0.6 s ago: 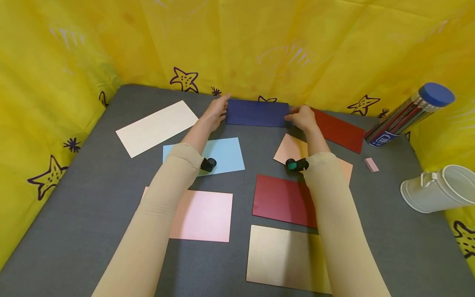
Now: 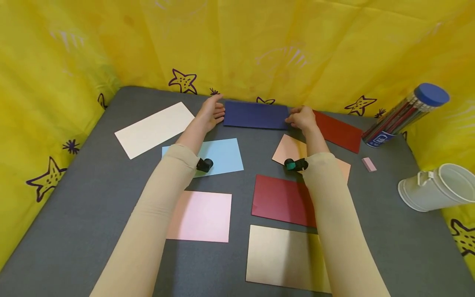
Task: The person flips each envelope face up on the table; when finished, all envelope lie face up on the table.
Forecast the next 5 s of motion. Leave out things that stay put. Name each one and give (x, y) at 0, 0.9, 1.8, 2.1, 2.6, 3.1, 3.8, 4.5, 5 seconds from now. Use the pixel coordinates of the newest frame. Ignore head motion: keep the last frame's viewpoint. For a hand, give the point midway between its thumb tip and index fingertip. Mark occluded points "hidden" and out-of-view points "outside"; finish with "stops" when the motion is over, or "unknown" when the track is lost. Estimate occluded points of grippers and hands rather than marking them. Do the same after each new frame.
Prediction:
navy blue envelope: (256, 116) (253, 109) (248, 100) (245, 102) (241, 107) (239, 109) (236, 112) stops
left hand: (219, 98) (216, 100) (210, 94) (206, 95) (206, 100) (200, 106) (198, 110) (199, 110) (198, 107)
right hand: (287, 114) (284, 108) (280, 103) (278, 105) (273, 107) (268, 114) (266, 118) stops

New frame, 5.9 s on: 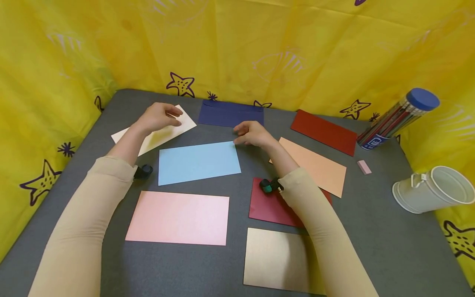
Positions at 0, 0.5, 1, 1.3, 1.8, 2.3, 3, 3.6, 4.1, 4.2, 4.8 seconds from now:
light blue envelope: (199, 162) (199, 162) (199, 162) (200, 163) (207, 155) (222, 142) (229, 133) (230, 119) stops
left hand: (177, 117) (186, 148) (181, 155) (181, 155) (181, 142) (181, 131) (187, 129) (187, 115) (189, 113) (189, 113) (193, 113)
right hand: (231, 136) (229, 147) (231, 151) (233, 151) (241, 142) (258, 134) (265, 131) (267, 118) stops

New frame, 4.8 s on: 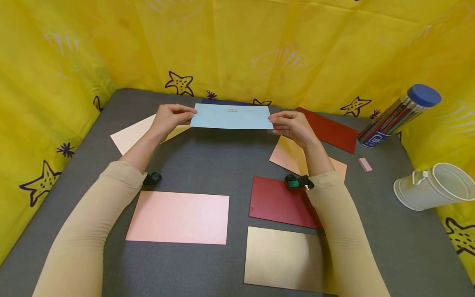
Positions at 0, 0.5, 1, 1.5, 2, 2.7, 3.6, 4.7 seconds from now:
left hand: (192, 112) (193, 113) (195, 123) (195, 124) (194, 123) (194, 123) (160, 109) (149, 121)
right hand: (268, 118) (267, 121) (265, 128) (264, 128) (264, 128) (264, 129) (246, 128) (201, 139)

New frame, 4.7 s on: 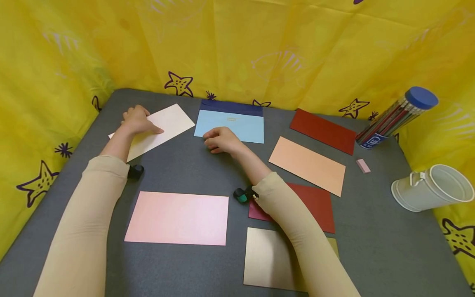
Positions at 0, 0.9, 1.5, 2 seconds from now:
white envelope: (153, 132) (158, 126) (188, 132) (200, 135)
left hand: (149, 122) (147, 109) (182, 116) (192, 119)
right hand: (200, 140) (207, 132) (216, 124) (229, 126)

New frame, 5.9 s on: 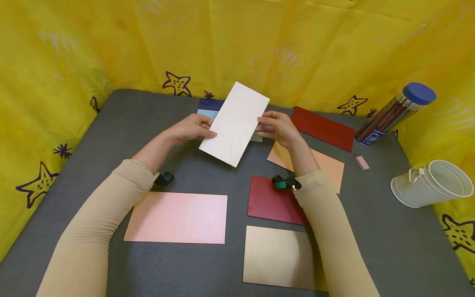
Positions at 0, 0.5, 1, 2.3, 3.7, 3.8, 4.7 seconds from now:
white envelope: (235, 124) (235, 129) (228, 138) (226, 136) (227, 140) (227, 140) (223, 137)
left hand: (212, 135) (213, 130) (205, 119) (192, 124) (189, 134) (189, 135) (203, 150)
right hand: (258, 116) (252, 120) (243, 123) (256, 130) (260, 131) (260, 131) (237, 147)

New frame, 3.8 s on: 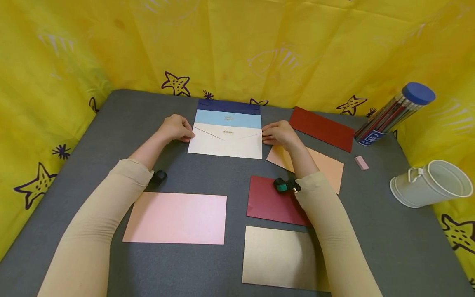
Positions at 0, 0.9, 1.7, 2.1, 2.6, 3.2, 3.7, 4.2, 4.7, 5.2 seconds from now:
pink envelope: (176, 218) (176, 218) (177, 219) (176, 219) (181, 215) (211, 179) (237, 164) (245, 155) (244, 139) (246, 129)
left hand: (188, 135) (202, 151) (208, 201) (208, 202) (212, 197) (208, 164) (198, 146) (203, 144) (202, 134) (201, 125)
right hand: (259, 131) (236, 147) (221, 201) (221, 207) (223, 197) (250, 161) (276, 148) (284, 143) (281, 138) (281, 132)

